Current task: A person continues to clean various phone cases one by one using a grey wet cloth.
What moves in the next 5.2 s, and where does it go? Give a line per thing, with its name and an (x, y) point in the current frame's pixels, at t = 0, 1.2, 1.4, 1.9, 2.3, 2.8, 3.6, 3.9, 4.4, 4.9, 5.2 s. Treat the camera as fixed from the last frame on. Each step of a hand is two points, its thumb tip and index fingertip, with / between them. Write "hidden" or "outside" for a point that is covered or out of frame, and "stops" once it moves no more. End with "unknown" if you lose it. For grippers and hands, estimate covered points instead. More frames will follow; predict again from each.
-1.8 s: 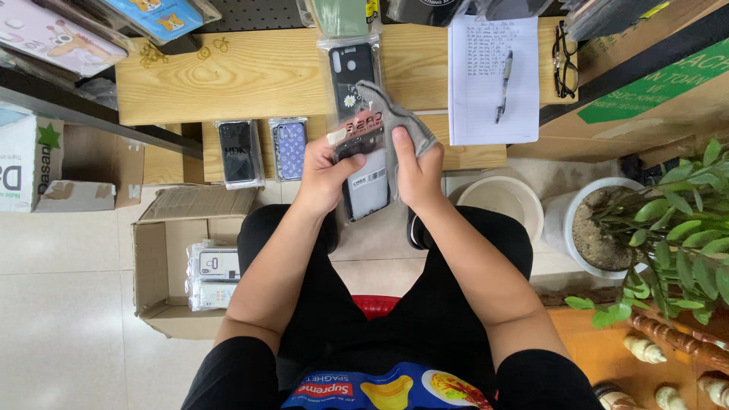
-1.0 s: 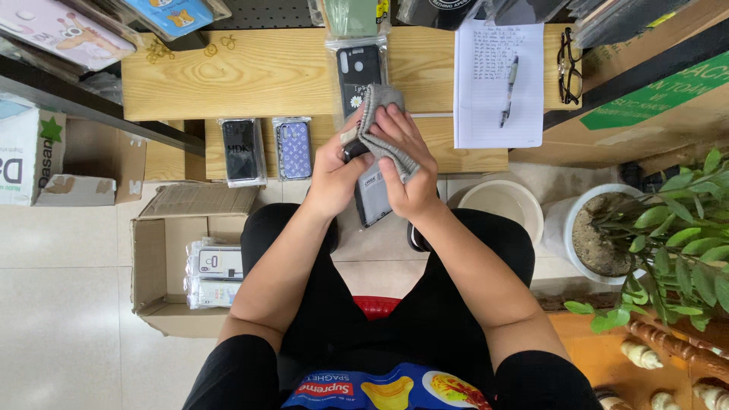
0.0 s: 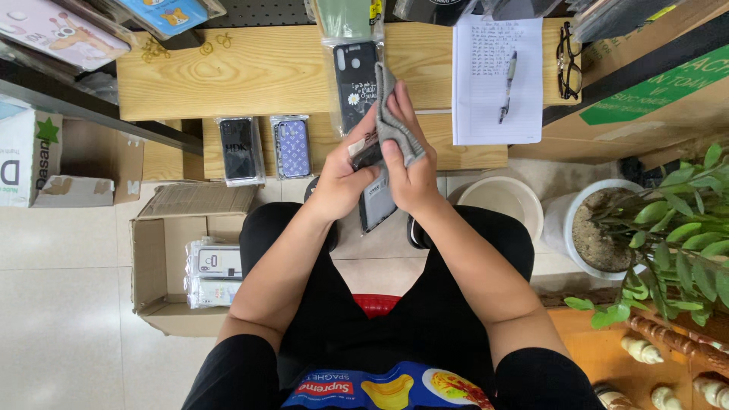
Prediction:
grey cloth: (393, 120) (423, 115) (377, 136) (378, 139) (384, 134) (411, 133) (377, 136) (373, 142) (403, 129) (364, 152) (381, 130)
bagged white phone case with black flower: (374, 182) (371, 176) (374, 193) (371, 198) (372, 201) (362, 187) (364, 194) (361, 196) (362, 174) (365, 118) (361, 134)
left hand: (378, 172)/(378, 109) (371, 163)/(369, 105) (381, 169)/(387, 142) (371, 181)/(375, 150) (372, 185)/(376, 138) (360, 169)/(358, 101) (379, 167)/(398, 150) (373, 167)/(393, 143) (363, 155)/(359, 99) (369, 149)/(362, 155) (361, 144)/(364, 150)
right hand: (390, 144)/(392, 103) (425, 129)/(416, 96) (367, 193)/(343, 150) (368, 200)/(342, 161) (393, 187)/(367, 155) (428, 135)/(401, 115) (374, 178)/(353, 132) (371, 191)/(342, 152) (419, 139)/(394, 111) (362, 194)/(349, 150) (383, 151)/(376, 122)

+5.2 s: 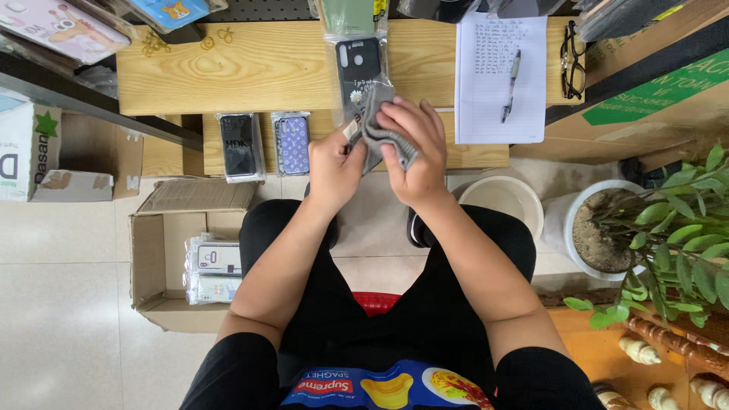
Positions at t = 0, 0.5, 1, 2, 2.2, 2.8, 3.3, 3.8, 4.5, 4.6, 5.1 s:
grey cloth: (384, 128) (433, 106) (376, 138) (423, 117) (386, 142) (377, 136) (348, 148) (377, 128) (340, 169) (342, 168) (386, 129)
bagged white phone case with black flower: (363, 131) (368, 140) (364, 136) (362, 160) (342, 142) (329, 120) (298, 102) (357, 137) (321, 111) (327, 112) (380, 144)
left hand: (363, 141)/(367, 147) (360, 135)/(365, 108) (373, 151)/(383, 147) (353, 125)/(353, 99) (320, 100)/(321, 97) (315, 115)/(351, 82) (255, 91)/(305, 63) (341, 117)/(383, 110) (286, 105)/(341, 87) (291, 105)/(351, 95) (374, 119)/(404, 123)
right hand: (386, 148)/(379, 119) (451, 122)/(438, 115) (364, 179)/(357, 137) (428, 130)/(412, 101) (390, 158)/(377, 125) (373, 160)/(369, 127) (329, 193)/(327, 157) (363, 164)/(366, 115) (317, 224)/(303, 177) (314, 217)/(305, 171) (359, 168)/(364, 116)

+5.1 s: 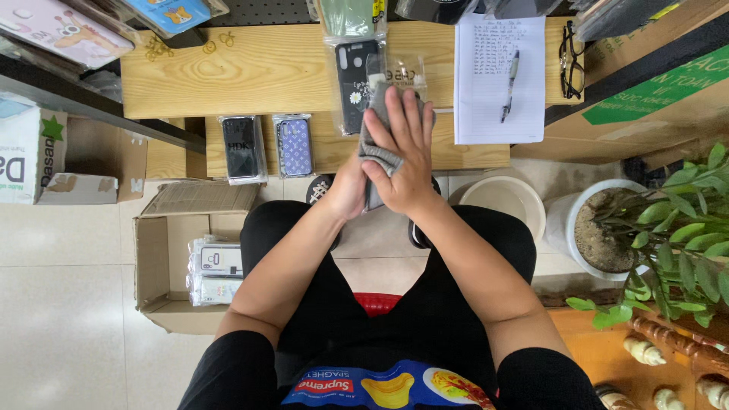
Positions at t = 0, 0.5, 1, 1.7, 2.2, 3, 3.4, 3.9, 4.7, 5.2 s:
grey cloth: (387, 128) (431, 109) (387, 155) (406, 125) (390, 125) (399, 120) (410, 119) (395, 133) (374, 158) (444, 111)
bagged white phone case with black flower: (382, 142) (405, 180) (343, 121) (391, 157) (389, 170) (387, 165) (370, 148) (324, 135) (351, 133) (388, 139)
left hand: (376, 118)/(406, 122) (401, 161)/(428, 149) (333, 105)/(345, 95) (389, 154)/(383, 113) (398, 165)/(394, 123) (383, 170)/(388, 138) (368, 150)/(369, 116) (286, 99)/(341, 111) (349, 122)/(324, 87) (375, 130)/(378, 106)
right hand: (361, 167)/(366, 115) (433, 119)/(427, 79) (399, 181)/(378, 135) (408, 169)/(405, 113) (403, 172)/(382, 123) (407, 150)/(391, 112) (437, 121)/(421, 122) (417, 148)/(398, 158) (377, 182)/(365, 144) (475, 106)/(460, 84)

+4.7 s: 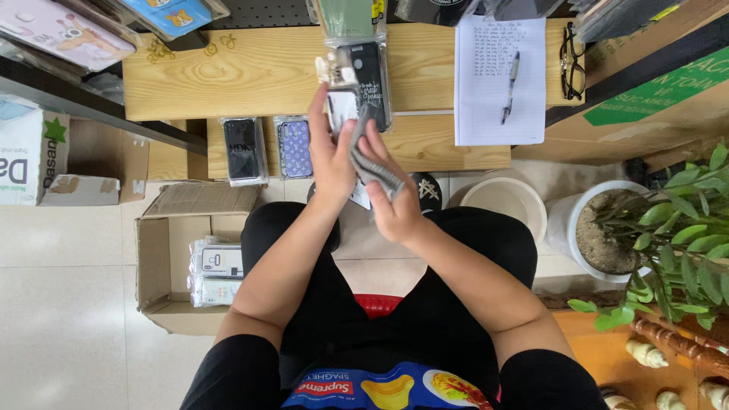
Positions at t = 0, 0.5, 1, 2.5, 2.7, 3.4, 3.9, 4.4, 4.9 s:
grey cloth: (371, 159) (442, 113) (439, 116) (431, 113) (416, 108) (417, 114) (415, 114) (418, 112) (438, 110)
bagged white phone case with black flower: (347, 134) (385, 142) (377, 106) (347, 81) stops
bagged purple monogram phone case: (294, 147) (294, 147) (294, 147) (294, 147) (294, 147) (296, 121) (298, 119) (344, 164) (384, 137)
left hand: (347, 123)/(322, 89) (373, 132)/(377, 107) (368, 120)/(359, 83) (293, 142)/(277, 144) (305, 150)/(272, 132) (316, 174)/(281, 155) (305, 162)/(275, 157) (369, 189)/(368, 195) (415, 183)/(381, 129)
right hand: (375, 184)/(363, 145) (473, 107)/(458, 86) (471, 109)/(448, 83) (465, 88)/(450, 87) (455, 98)/(442, 105) (453, 94)/(426, 87) (446, 86)/(424, 86) (450, 84)/(442, 95) (464, 91)/(457, 102)

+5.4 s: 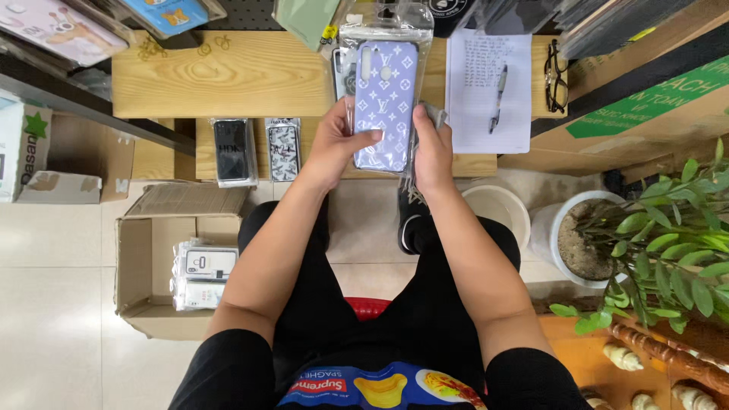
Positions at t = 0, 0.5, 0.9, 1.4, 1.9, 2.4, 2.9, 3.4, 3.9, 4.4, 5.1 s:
grey cloth: (431, 123) (440, 74) (418, 86) (368, 132) (442, 111) (407, 118) (376, 134) (431, 108) (383, 124) (430, 112) (359, 139)
bagged purple monogram phone case: (385, 106) (394, 104) (397, 120) (366, 97) (368, 100) (379, 108) (329, 77) (392, 108) (351, 81) (369, 94) (359, 88)
left hand: (387, 139)/(374, 108) (393, 145)/(385, 83) (384, 167)/(400, 96) (336, 119)/(342, 76) (353, 117)/(355, 78) (353, 122)/(360, 88) (289, 89)/(293, 61) (369, 129)/(367, 93) (317, 101)/(317, 62) (340, 112)/(349, 72) (319, 107)/(328, 76)
right hand: (401, 94)/(407, 108) (446, 133)/(442, 65) (388, 146)/(394, 89) (345, 186)/(333, 142) (494, 126)/(469, 92) (398, 132)/(414, 98) (373, 158)/(379, 125) (450, 134)/(441, 83) (371, 149)/(381, 112) (432, 132)/(428, 91) (334, 188)/(321, 149)

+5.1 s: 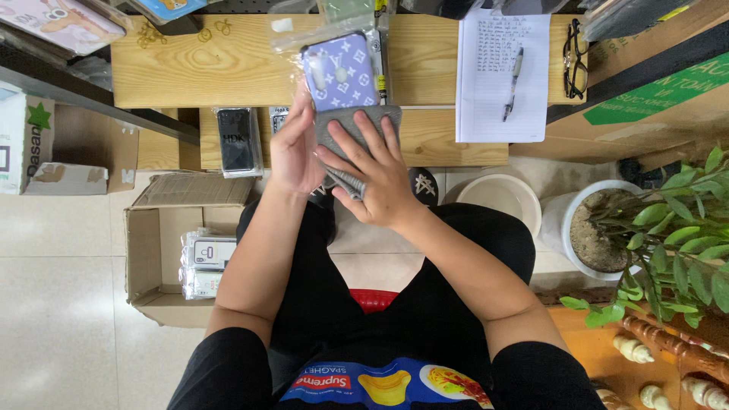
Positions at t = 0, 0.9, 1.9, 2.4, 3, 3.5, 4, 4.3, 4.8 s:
grey cloth: (355, 142) (408, 101) (358, 165) (438, 124) (381, 140) (380, 144) (361, 165) (373, 169) (422, 128)
bagged purple monogram phone case: (344, 97) (392, 146) (312, 87) (378, 135) (380, 136) (378, 131) (321, 89) (296, 75) (343, 77)
left hand: (313, 111)/(321, 79) (385, 157)/(394, 107) (275, 89)/(279, 57) (365, 132)/(359, 84) (325, 115)/(355, 87) (335, 111)/(358, 79) (258, 80)/(276, 58) (225, 81)/(239, 48) (356, 116)/(357, 105)
right hand: (332, 194)/(317, 154) (392, 159)/(379, 99) (346, 204)/(326, 194) (452, 158)/(420, 106) (362, 189)/(341, 161) (357, 188)/(339, 166) (341, 203)/(334, 191) (399, 141)/(406, 176) (451, 93)/(427, 97)

